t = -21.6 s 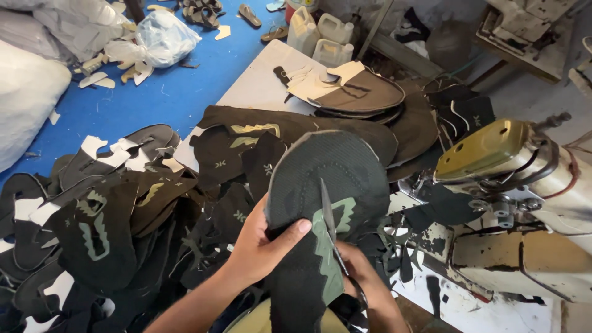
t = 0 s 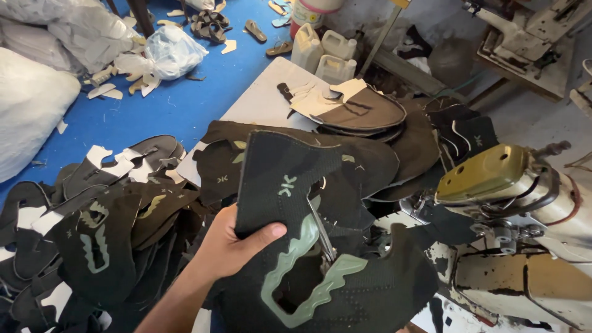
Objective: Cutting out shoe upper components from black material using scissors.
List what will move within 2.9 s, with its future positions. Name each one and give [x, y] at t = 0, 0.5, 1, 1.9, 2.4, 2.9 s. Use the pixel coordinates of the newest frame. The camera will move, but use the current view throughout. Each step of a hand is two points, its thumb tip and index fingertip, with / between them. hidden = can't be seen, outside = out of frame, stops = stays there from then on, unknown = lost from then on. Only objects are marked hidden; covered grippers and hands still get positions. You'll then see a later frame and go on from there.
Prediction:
metal scissors: hidden hidden hidden [394, 268] [400, 283] [338, 260]
black shoe upper with green trim: [310, 254] [306, 258] [287, 249] hidden hidden hidden
black shoe upper with green trim, white edging: [347, 199] [347, 199] [347, 199] [329, 226] [368, 227] [323, 188]
left hand: [280, 230]/[280, 220] [280, 237]/[279, 231] [251, 229]/[252, 215] [320, 233]/[349, 220] [324, 183]/[329, 181] [271, 199]/[260, 175]

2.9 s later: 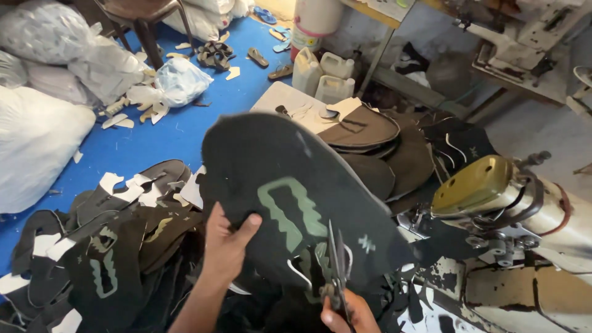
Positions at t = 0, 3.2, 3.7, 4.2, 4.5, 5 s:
metal scissors: [338, 277] hidden [321, 270] [315, 283] stops
black shoe upper with green trim, white edging: [291, 208] [288, 216] [280, 212] [265, 216] [284, 227] [280, 231]
left hand: [260, 218]/[250, 195] [294, 257]/[294, 250] [272, 241]/[271, 222] [267, 235]/[270, 220] [283, 254]/[285, 232] [281, 250]/[283, 226]

